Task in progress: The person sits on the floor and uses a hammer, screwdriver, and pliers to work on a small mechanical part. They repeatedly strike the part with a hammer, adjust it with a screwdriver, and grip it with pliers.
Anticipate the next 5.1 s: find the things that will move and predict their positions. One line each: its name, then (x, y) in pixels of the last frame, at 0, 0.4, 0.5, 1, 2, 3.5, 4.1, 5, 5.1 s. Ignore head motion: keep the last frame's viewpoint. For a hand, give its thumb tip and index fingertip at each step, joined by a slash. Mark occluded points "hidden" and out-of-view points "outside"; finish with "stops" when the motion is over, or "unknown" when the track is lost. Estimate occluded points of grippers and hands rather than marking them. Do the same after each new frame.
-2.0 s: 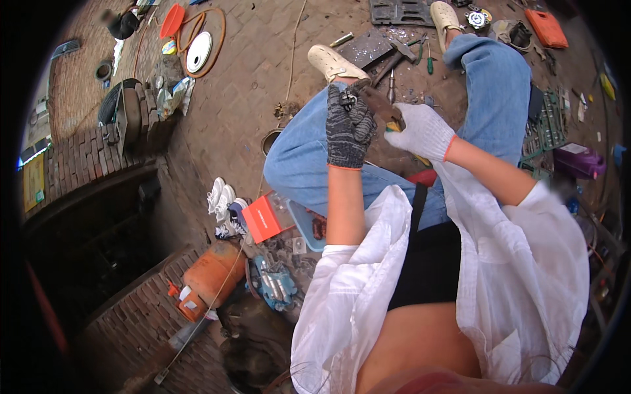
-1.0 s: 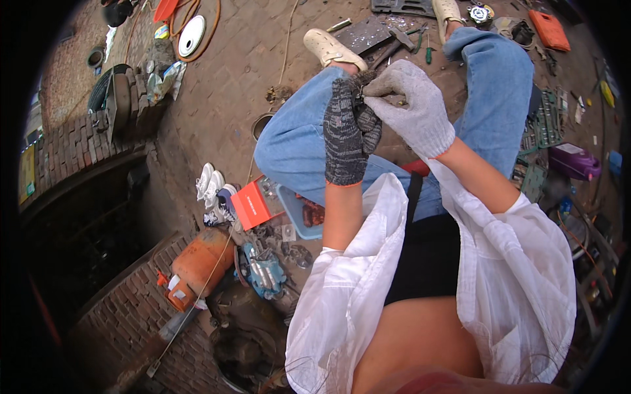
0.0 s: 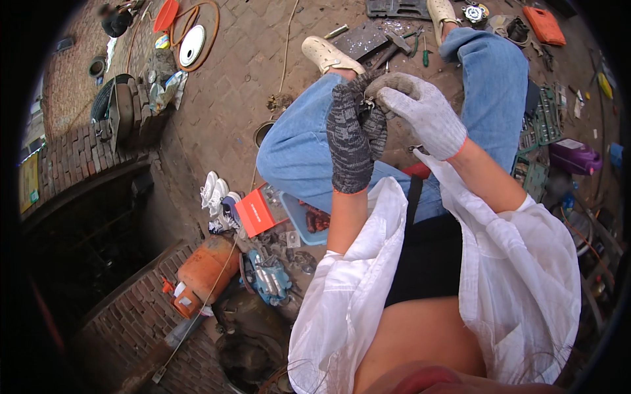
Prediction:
small metal mechanical part: (367, 102) (362, 102) (362, 101) (357, 97) (359, 78) (356, 86) (352, 66) (359, 65) (364, 64)
green-handled screwdriver: (425, 53) (425, 53) (425, 53) (425, 53) (425, 53) (426, 48) (388, 33) (429, 82) (433, 83)
left hand: (356, 95)/(365, 79) (355, 95)/(364, 80) (360, 99)/(365, 84) (340, 94)/(368, 97) (347, 78)/(362, 72) (342, 89)/(357, 82) (332, 61)/(355, 53) (374, 87)/(356, 60) (376, 86)/(358, 58)
right hand: (380, 99)/(372, 96) (371, 103)/(370, 94) (372, 101)/(369, 95) (384, 84)/(371, 85) (409, 74)/(418, 77) (428, 65)/(441, 64) (411, 58)/(408, 60) (430, 112)/(425, 91) (428, 112)/(423, 93)

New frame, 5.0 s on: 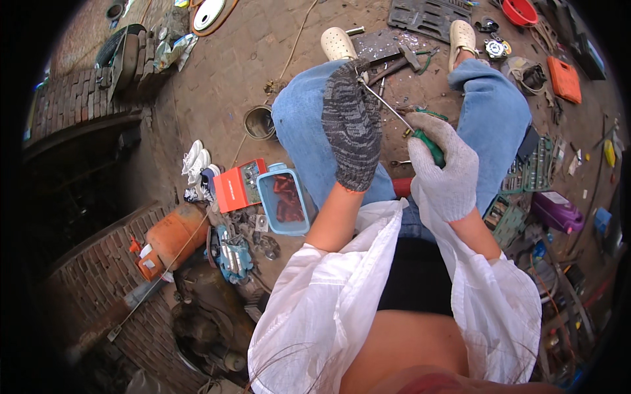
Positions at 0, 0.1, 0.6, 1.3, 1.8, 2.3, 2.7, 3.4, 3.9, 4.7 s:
small metal mechanical part: (361, 78) (366, 78) (357, 75) (359, 84) (366, 95) (362, 96) (355, 94) stops
green-handled screwdriver: (409, 127) (412, 129) (406, 112) (404, 113) (423, 124) (419, 129) (422, 131) (422, 129) (421, 127) (392, 130)
left hand: (370, 102)/(359, 72) (373, 101)/(361, 71) (368, 98)/(359, 74) (346, 71)/(366, 83) (353, 81)/(383, 89) (368, 99)/(367, 91) (334, 74)/(370, 89) (333, 76)/(370, 93) (330, 76)/(377, 86) (364, 105)/(335, 84)
right hand: (416, 141)/(417, 120) (414, 141)/(414, 121) (397, 129)/(399, 113) (389, 124)/(399, 118) (406, 132)/(411, 126) (404, 138)/(411, 132) (404, 141)/(410, 135) (406, 143)/(413, 133) (411, 153)/(407, 139) (386, 140)/(384, 136)

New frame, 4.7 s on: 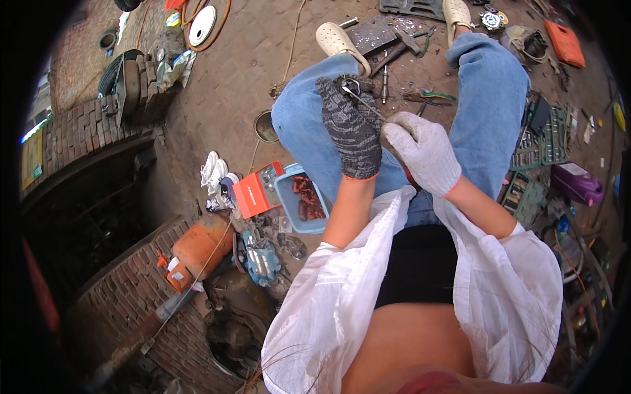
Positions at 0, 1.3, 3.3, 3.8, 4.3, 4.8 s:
small metal mechanical part: (349, 89) (341, 85) (364, 86) (370, 88) (373, 97) (375, 110)
green-handled screwdriver: (385, 120) (374, 117) (412, 77) (408, 76) (427, 90) (413, 85)
left hand: (364, 97)/(332, 81) (342, 84)/(347, 84) (338, 72)/(362, 78) (377, 93)/(362, 74) (355, 76)/(371, 91) (347, 82)/(383, 77)
right hand: (388, 130)/(387, 126) (379, 128)/(378, 141) (385, 94)/(394, 73) (380, 90)/(382, 72) (392, 96)/(390, 83) (389, 106)/(386, 79)

